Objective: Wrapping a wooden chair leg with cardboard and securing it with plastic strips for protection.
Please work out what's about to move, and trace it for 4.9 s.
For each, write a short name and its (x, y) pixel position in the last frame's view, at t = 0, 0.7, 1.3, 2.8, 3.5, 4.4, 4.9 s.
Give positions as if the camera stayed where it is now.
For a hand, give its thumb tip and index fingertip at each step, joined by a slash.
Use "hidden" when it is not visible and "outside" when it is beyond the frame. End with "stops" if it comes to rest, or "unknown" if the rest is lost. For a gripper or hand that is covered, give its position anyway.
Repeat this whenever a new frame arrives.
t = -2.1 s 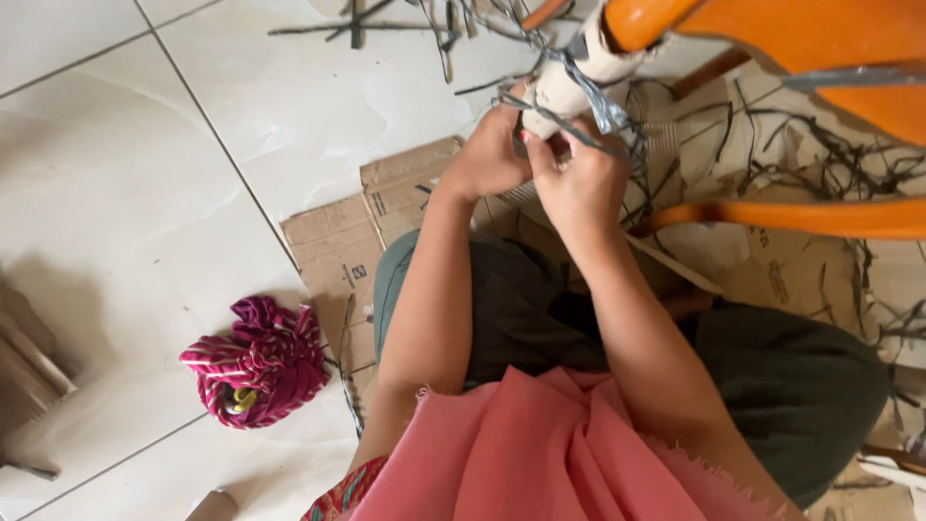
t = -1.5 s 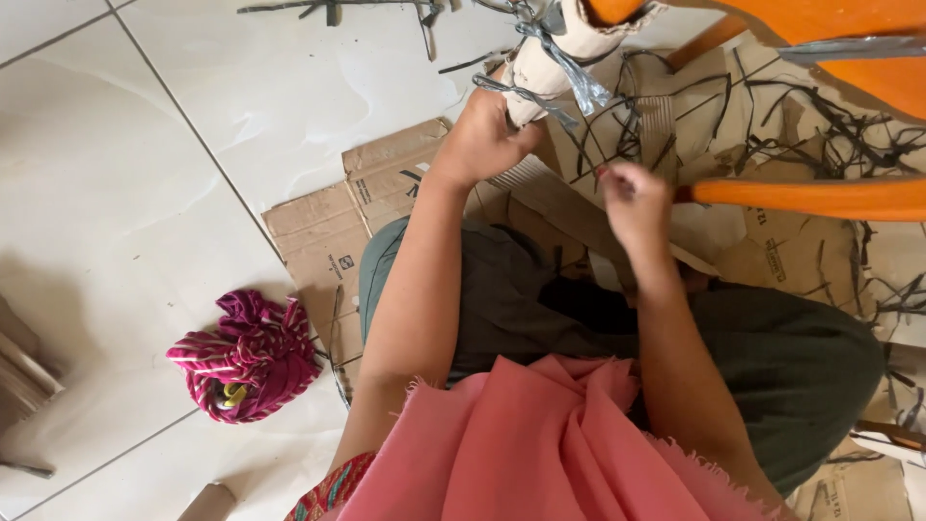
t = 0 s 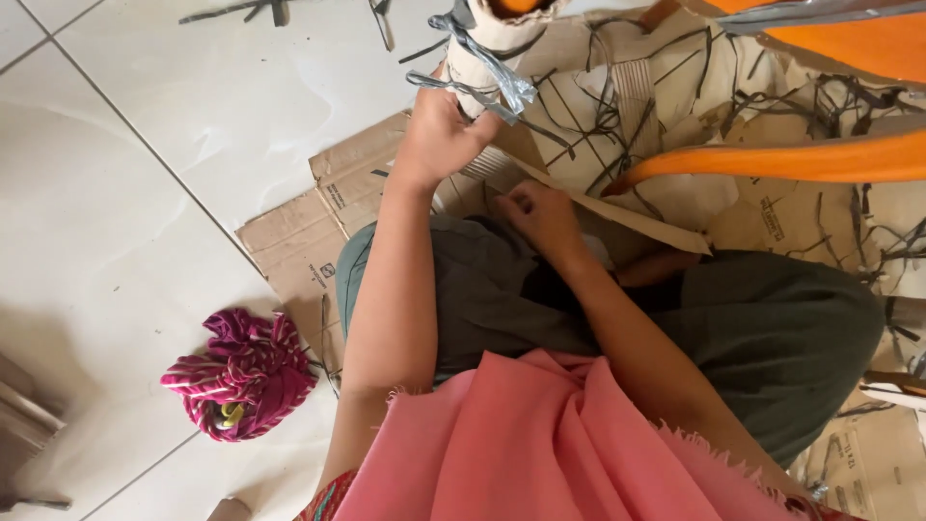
thin dark grey plastic strip: hidden (577, 114) (600, 106) (609, 79) (573, 60) (556, 91) (491, 111)
left hand: (491, 112)/(465, 127) (493, 111)/(497, 113) (491, 110)/(500, 117) (487, 111)/(487, 118) (494, 106)/(506, 74) (493, 98)/(491, 87) (487, 116)/(465, 58)
right hand: (498, 201)/(508, 203) (588, 102)/(575, 114) (614, 130)/(613, 106) (652, 80)/(628, 99) (610, 59)/(590, 65) (580, 60)/(583, 68) (478, 114)/(495, 99)

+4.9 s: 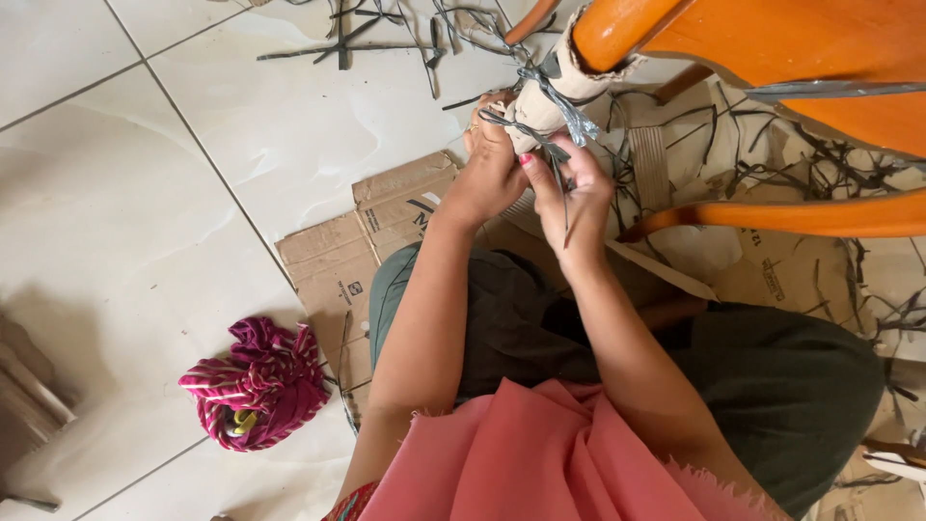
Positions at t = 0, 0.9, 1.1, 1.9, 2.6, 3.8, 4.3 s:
thin dark grey plastic strip: (538, 156) (506, 156) (513, 174) (532, 186) (532, 156) (516, 178) hidden
left hand: (531, 160)/(519, 111) (498, 159)/(499, 161) (509, 185)/(501, 181) (534, 178)/(540, 185) (519, 160)/(526, 160) (513, 172)/(518, 168) (517, 189)/(476, 156)
right hand: (530, 157)/(544, 146) (525, 165)/(530, 153) (533, 161)/(536, 150) (534, 196)/(530, 192) (609, 310)/(602, 309) (568, 320)/(559, 303) (575, 321)/(571, 299)

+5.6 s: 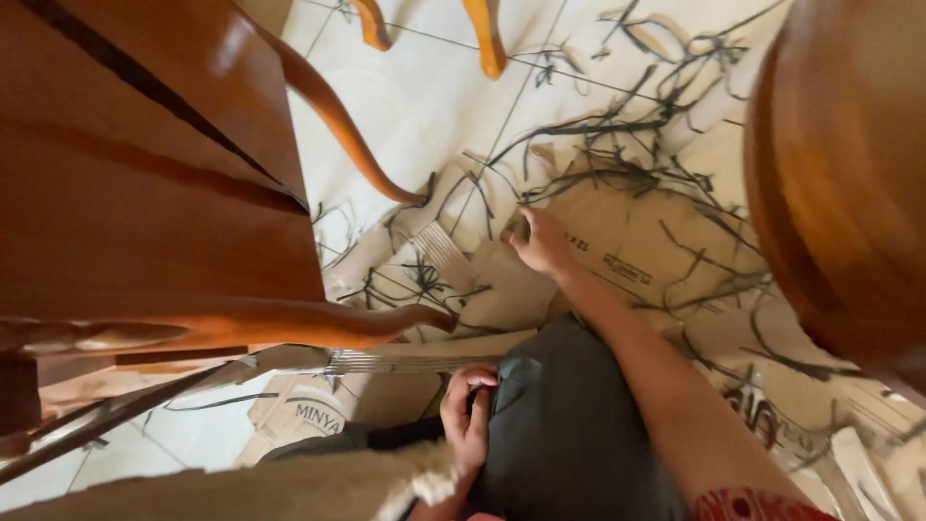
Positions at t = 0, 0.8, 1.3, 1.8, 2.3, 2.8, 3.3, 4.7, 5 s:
long grey plastic strip: hidden (539, 197) (556, 220) (551, 236) (390, 446) (330, 440) (261, 415) (253, 383) (255, 386)
left hand: (482, 386)/(495, 387) (482, 389)/(497, 389) (476, 385)/(491, 382) (472, 397)/(488, 389) (367, 449)/(331, 412) (257, 430)/(294, 432) (256, 436)/(280, 416) (244, 399)/(201, 345) (218, 373)/(227, 355)
right hand: (507, 235)/(520, 205) (555, 206)/(546, 179) (570, 226)/(564, 231) (566, 245)/(569, 228) (353, 427)/(351, 419) (367, 423)/(358, 438) (312, 420)/(298, 398) (268, 358)/(266, 368) (253, 376)/(244, 376)

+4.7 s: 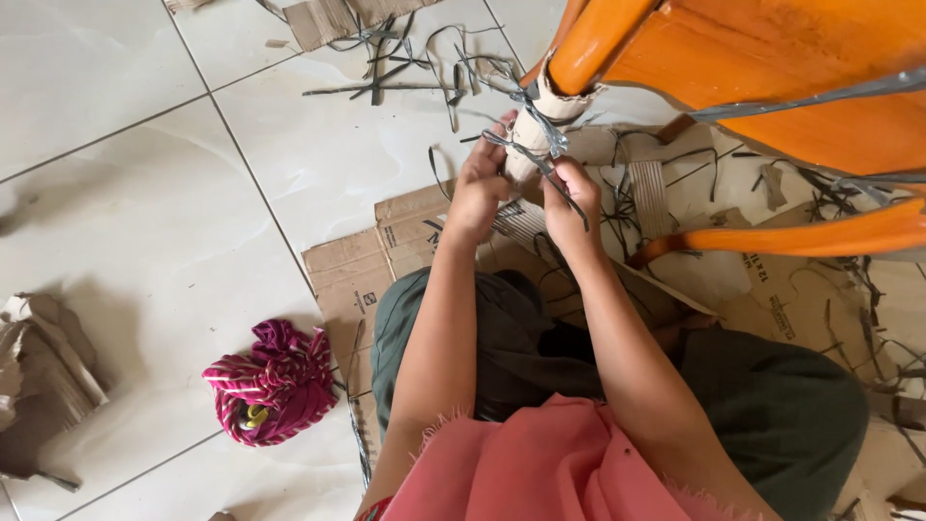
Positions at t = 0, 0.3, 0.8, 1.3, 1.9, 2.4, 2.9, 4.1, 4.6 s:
long grey plastic strip: (524, 188) (517, 192) (528, 206) (520, 203) (529, 216) (514, 191) (511, 207) (505, 170) (509, 162)
left hand: (518, 197)/(517, 115) (476, 152)/(494, 141) (534, 203)/(522, 186) (518, 191)/(514, 185) (530, 182)/(519, 200) (510, 177)/(504, 189) (486, 180)/(474, 164) (448, 128)/(466, 124) (458, 144)/(465, 129)
right hand: (548, 176)/(541, 184) (544, 183)/(535, 176) (532, 213)/(531, 209) (528, 212)/(523, 213) (443, 275)/(440, 265) (528, 197)/(518, 195) (537, 203)/(527, 201) (536, 212)/(541, 223) (552, 191)/(558, 198)

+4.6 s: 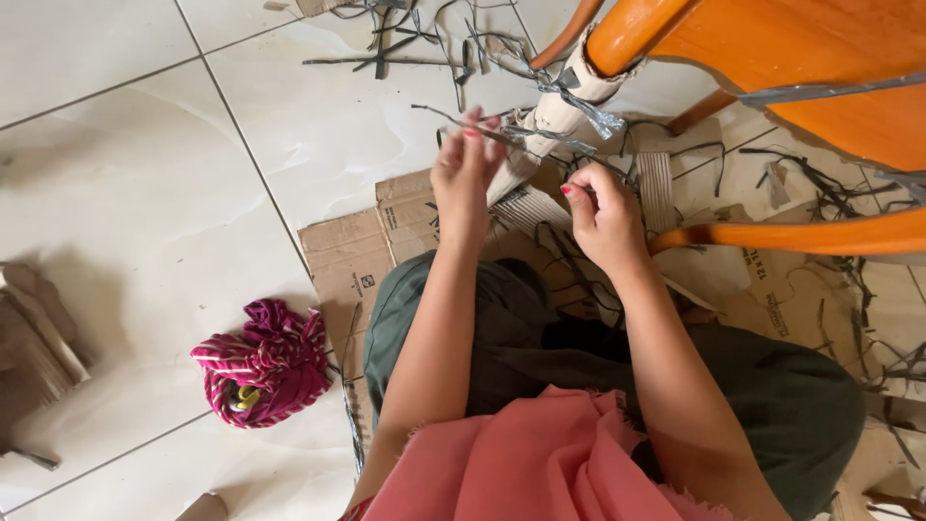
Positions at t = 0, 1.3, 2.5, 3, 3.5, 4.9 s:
long grey plastic strip: (524, 151) (519, 159) (529, 162) (528, 162) (539, 155) (540, 159)
left hand: (472, 128)/(479, 114) (535, 180)/(533, 179) (526, 170)/(485, 137) (515, 161)/(477, 135) (493, 153)/(466, 167) (546, 241)/(536, 215)
right hand: (567, 184)/(573, 191) (517, 173)/(518, 171) (542, 164)/(536, 168) (542, 165)/(543, 166) (572, 148)/(572, 149) (569, 251)/(574, 244)

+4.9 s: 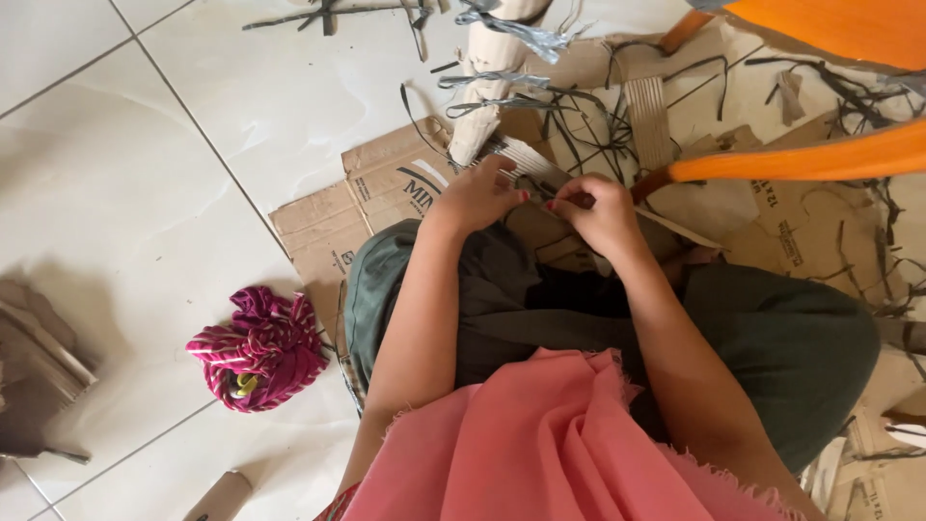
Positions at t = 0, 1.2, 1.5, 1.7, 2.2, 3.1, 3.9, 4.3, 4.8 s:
grey plastic strip: (541, 194) (591, 130) (610, 126) (564, 126) (493, 140) (489, 144) (489, 159) (485, 163) (479, 137)
left hand: (523, 197)/(511, 169) (507, 118)/(486, 79) (512, 111)/(492, 67) (516, 112)/(493, 65) (456, 87)/(464, 71) (464, 154)/(480, 159) (488, 155)/(497, 154) (490, 145)/(507, 150) (474, 133)/(465, 108)
right hand: (552, 204)/(558, 196) (609, 150)/(610, 147) (624, 147)/(624, 148) (590, 134)/(597, 127) (531, 97)/(531, 95) (486, 145)/(491, 126) (497, 165)/(494, 167) (486, 171)/(483, 171) (491, 140)/(481, 147)

